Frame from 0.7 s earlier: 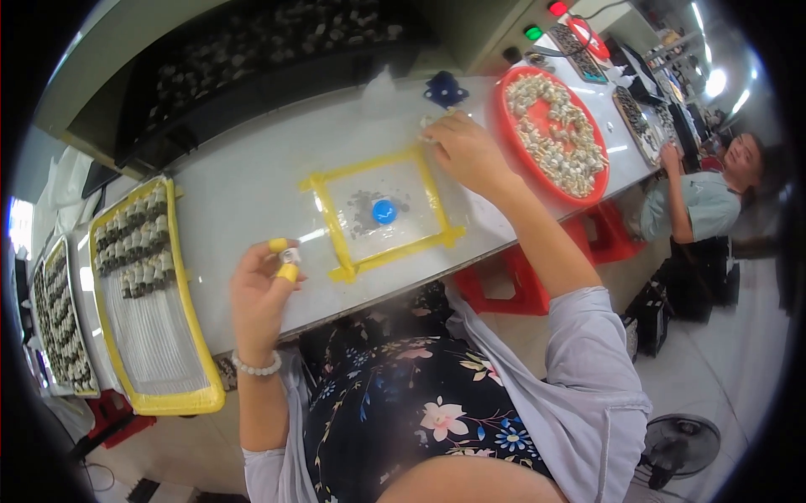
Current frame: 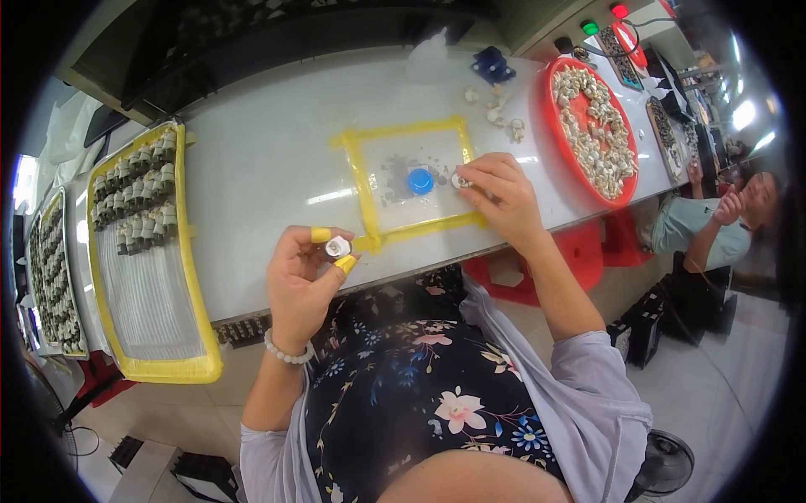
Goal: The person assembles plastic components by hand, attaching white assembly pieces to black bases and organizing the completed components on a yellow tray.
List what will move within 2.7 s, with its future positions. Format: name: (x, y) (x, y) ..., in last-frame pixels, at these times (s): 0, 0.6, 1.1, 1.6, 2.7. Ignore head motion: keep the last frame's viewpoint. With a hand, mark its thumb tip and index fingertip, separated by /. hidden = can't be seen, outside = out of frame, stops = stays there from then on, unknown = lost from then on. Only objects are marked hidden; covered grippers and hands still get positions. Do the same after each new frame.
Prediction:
black base with white top: (336, 248) (326, 249) (350, 252) (365, 251) (368, 247)
small white assembly piece: (461, 180) (456, 184) (429, 179) (427, 179) (383, 244)
left hand: (347, 259)/(334, 227) (330, 256)/(330, 230) (351, 263)/(349, 229) (362, 261)/(362, 242) (371, 258)/(354, 210)
right hand: (468, 192)/(462, 168) (460, 194)/(454, 173) (439, 186)/(430, 172) (437, 188)/(429, 175) (398, 253)/(381, 235)

